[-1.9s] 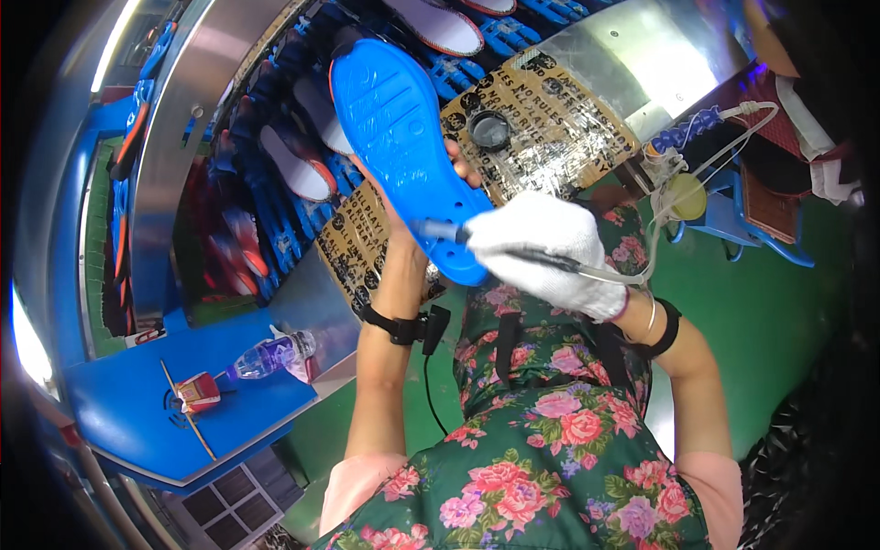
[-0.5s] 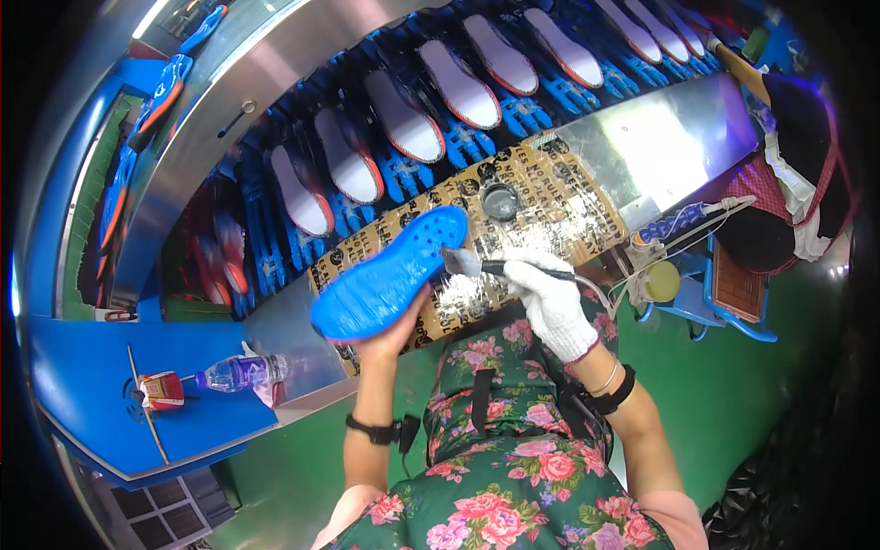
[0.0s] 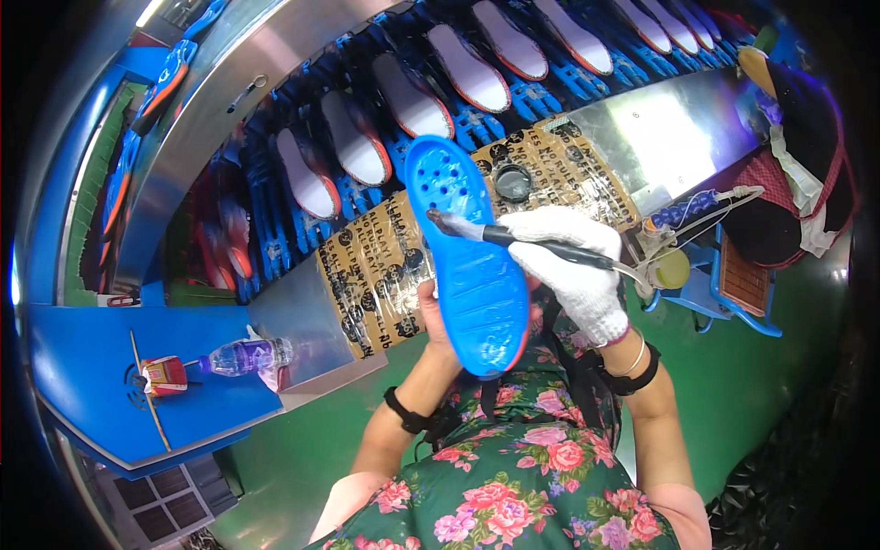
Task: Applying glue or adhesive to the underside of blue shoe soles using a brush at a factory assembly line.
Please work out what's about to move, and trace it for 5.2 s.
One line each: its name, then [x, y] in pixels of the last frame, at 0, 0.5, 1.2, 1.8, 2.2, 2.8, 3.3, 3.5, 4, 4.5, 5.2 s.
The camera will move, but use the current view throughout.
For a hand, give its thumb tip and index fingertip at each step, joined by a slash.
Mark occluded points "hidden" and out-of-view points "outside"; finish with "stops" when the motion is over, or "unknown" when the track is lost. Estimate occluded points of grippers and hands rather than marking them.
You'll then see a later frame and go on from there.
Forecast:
glue brush with feed tube: [512, 238] [511, 236] [509, 250] [527, 263] [549, 249] [550, 244] [542, 257] [562, 244] [536, 266] [515, 309] [517, 305]
blue shoe sole: [467, 257] [497, 252] [457, 202] [445, 196] [461, 184] [466, 184] [452, 193] [478, 184] [465, 187] [486, 165] [529, 161]
left hand: [420, 280]/[499, 248] [458, 273]/[508, 247] [430, 229]/[497, 196] [426, 216]/[493, 187] [447, 197]/[515, 178] [446, 201]/[510, 170] [435, 212]/[497, 179] [442, 202]/[519, 171] [428, 205]/[508, 167] [433, 187]/[525, 164] [458, 165]/[535, 161]
right hand: [519, 249]/[514, 224] [514, 262]/[501, 241] [514, 279]/[507, 263] [514, 293]/[512, 272] [543, 271]/[542, 245] [547, 272]/[546, 247] [539, 275]/[542, 254] [552, 265]/[557, 247] [532, 292]/[530, 275] [519, 326]/[510, 315] [518, 323]/[516, 310]

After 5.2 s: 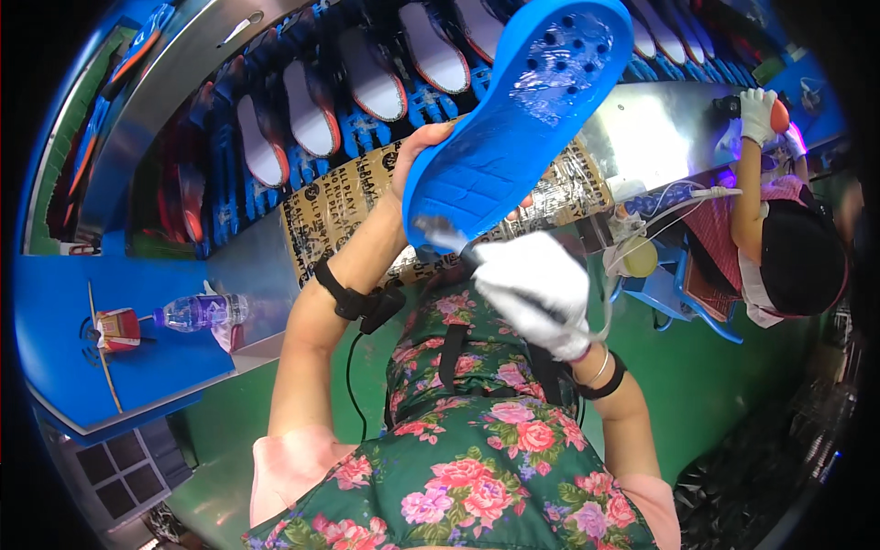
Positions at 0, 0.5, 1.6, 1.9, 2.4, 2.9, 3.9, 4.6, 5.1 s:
glue brush with feed tube: [488, 265] [473, 296] [546, 152] [569, 233] [497, 217] [501, 216] [538, 212] [557, 219] [538, 196]
blue shoe sole: [512, 131] [535, 144] [483, 172] [391, 148] [146, 8] [163, 9] stops
blue shoe sole: outside outside outside outside outside outside outside [311, 76] [478, 246]
left hand: [443, 118]/[520, 128] [458, 120]/[529, 140] [439, 156]/[513, 167] [313, 175]/[428, 140] [94, 85]/[146, 23] unknown
right hand: [488, 286]/[488, 270] [485, 320]/[470, 310] [547, 180]/[542, 166] [566, 255]/[570, 232] [499, 222]/[497, 203] [506, 219]/[503, 203] [539, 214]/[538, 199] [561, 219]/[557, 204] [539, 208]/[536, 187]

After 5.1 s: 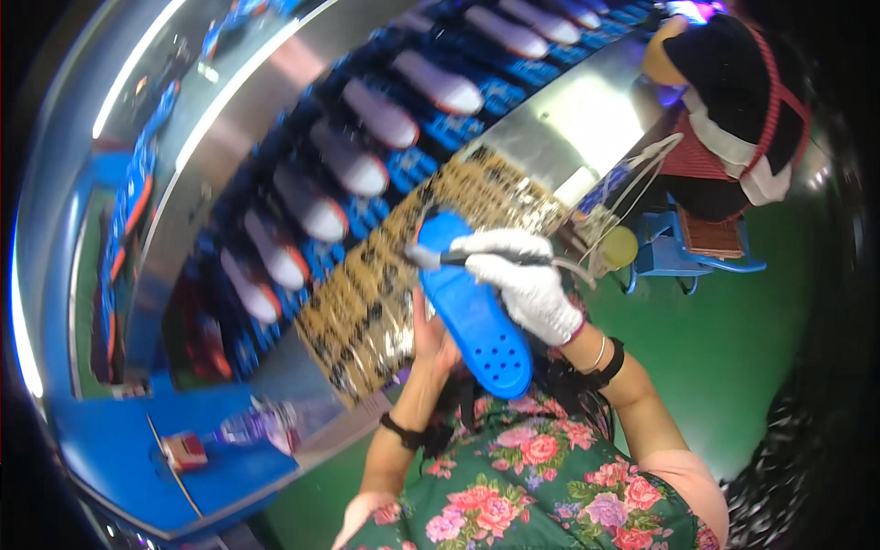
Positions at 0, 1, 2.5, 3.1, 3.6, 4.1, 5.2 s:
glue brush with feed tube: [470, 256] [443, 249] [433, 311] [446, 309] [439, 347] [444, 371] [441, 295]
blue shoe sole: [470, 305] [450, 310] [392, 269] [378, 263] [378, 255] [408, 272] [395, 335]
left hand: [410, 291]/[458, 272] [385, 302]/[451, 261] [330, 278]/[411, 234] [316, 267]/[390, 223] [312, 247]/[389, 213] [347, 226]/[435, 224] [355, 354]/[404, 315]
right hand: [476, 265]/[466, 248] [457, 278]/[447, 265] [440, 338]/[424, 327] [445, 324]/[439, 314] [444, 354]/[433, 347] [454, 376]/[441, 371] [444, 300]/[435, 290]

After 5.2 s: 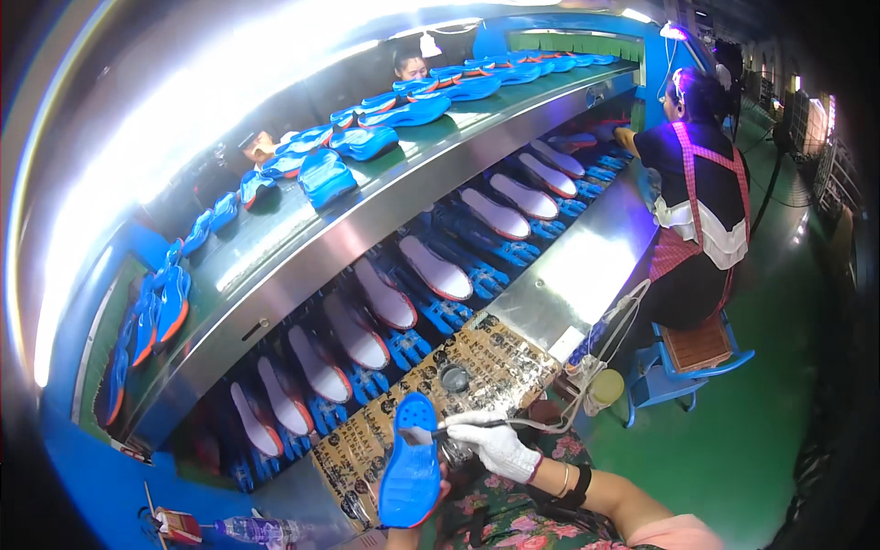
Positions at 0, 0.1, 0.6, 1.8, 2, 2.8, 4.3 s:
glue brush with feed tube: [454, 430] [451, 419] [446, 379] [449, 417] [460, 441] [458, 434] [445, 457]
blue shoe sole: [411, 462] [419, 443] [454, 417] [408, 390] [410, 386] [423, 372] [443, 375]
left hand: [371, 477]/[418, 449] [379, 467]/[432, 436] [420, 441]/[476, 414] [383, 407]/[433, 369] [384, 403]/[435, 365] [379, 386]/[446, 363] [390, 376]/[452, 373]
right hand: [456, 434]/[448, 426] [454, 426]/[446, 417] [455, 395]/[447, 382] [455, 435]/[447, 427] [460, 446]/[454, 438] [466, 450]/[461, 440] [459, 474]/[451, 465]

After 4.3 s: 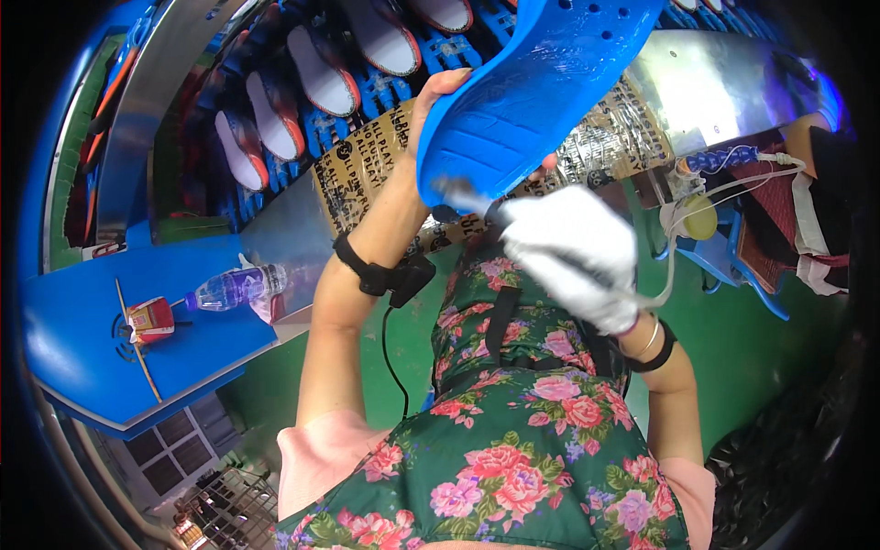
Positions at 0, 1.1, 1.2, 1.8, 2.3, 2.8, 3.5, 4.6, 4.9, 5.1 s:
glue brush with feed tube: [512, 224] [607, 157] [570, 166] [540, 168] [563, 160] [600, 146] [556, 134] [532, 133] [527, 141] [536, 177]
blue shoe sole: [536, 89] [187, 129] [110, 99] [131, 13] stops
blue shoe sole: hidden hidden hidden hidden hidden hidden [511, 184] [506, 160] [499, 152] [498, 151]
left hand: [454, 64]/[557, 92] [127, 233]/[264, 69] [67, 192]/[160, 15] unknown
right hand: [522, 258]/[519, 243] [616, 172]/[618, 148] [581, 176]/[581, 153] [538, 169]/[535, 155] [562, 161]/[562, 146] [603, 150]/[602, 135] [566, 148]/[564, 116] [529, 167]/[524, 146] [534, 177]/[528, 156] [538, 193]/[539, 170]

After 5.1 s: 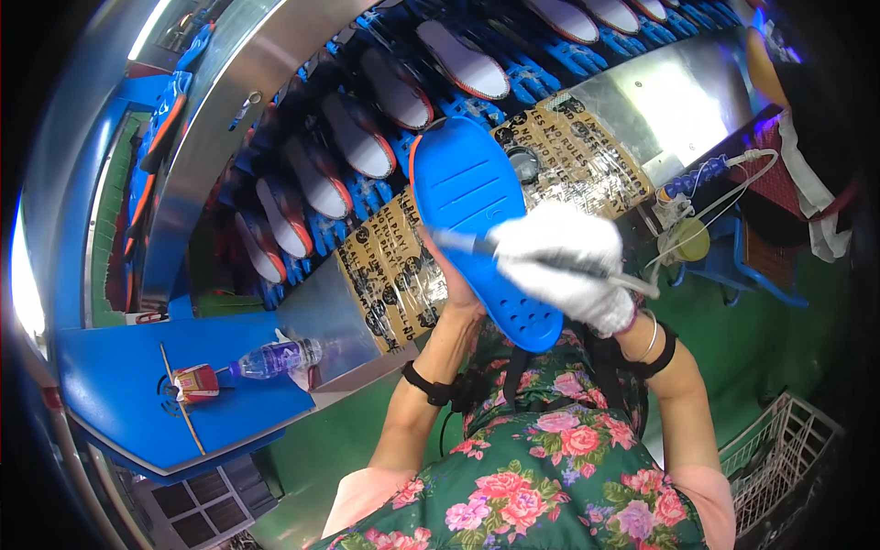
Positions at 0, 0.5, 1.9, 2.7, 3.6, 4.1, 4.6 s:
glue brush with feed tube: [506, 250] [508, 255] [540, 239] [521, 243] [513, 309] [572, 228] [533, 248]
blue shoe sole: [478, 231] [476, 219] [477, 173] [435, 161] [512, 194] [456, 168] [461, 290]
left hand: [417, 230]/[477, 194] [406, 221]/[489, 188] [407, 176]/[477, 149] [363, 168]/[454, 126] [475, 120]/[530, 142] [418, 174]/[461, 158] [396, 305]/[460, 290]
right hand: [512, 262]/[506, 245] [517, 278]/[511, 265] [539, 265]/[536, 246] [525, 262]/[523, 250] [529, 325]/[520, 317] [576, 241]/[568, 225] [539, 250]/[531, 235]

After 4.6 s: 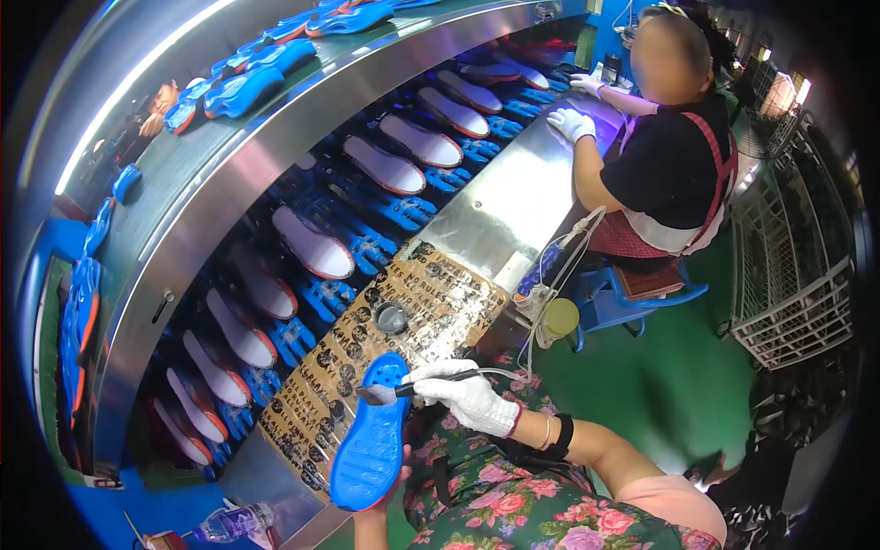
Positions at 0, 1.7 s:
glue brush with feed tube: [415, 386] [386, 408]
blue shoe sole: [373, 433] [368, 361]
left hand: [327, 456]/[374, 429] [347, 392]/[389, 341]
right hand: [420, 387]/[410, 377] [407, 409]/[396, 404]

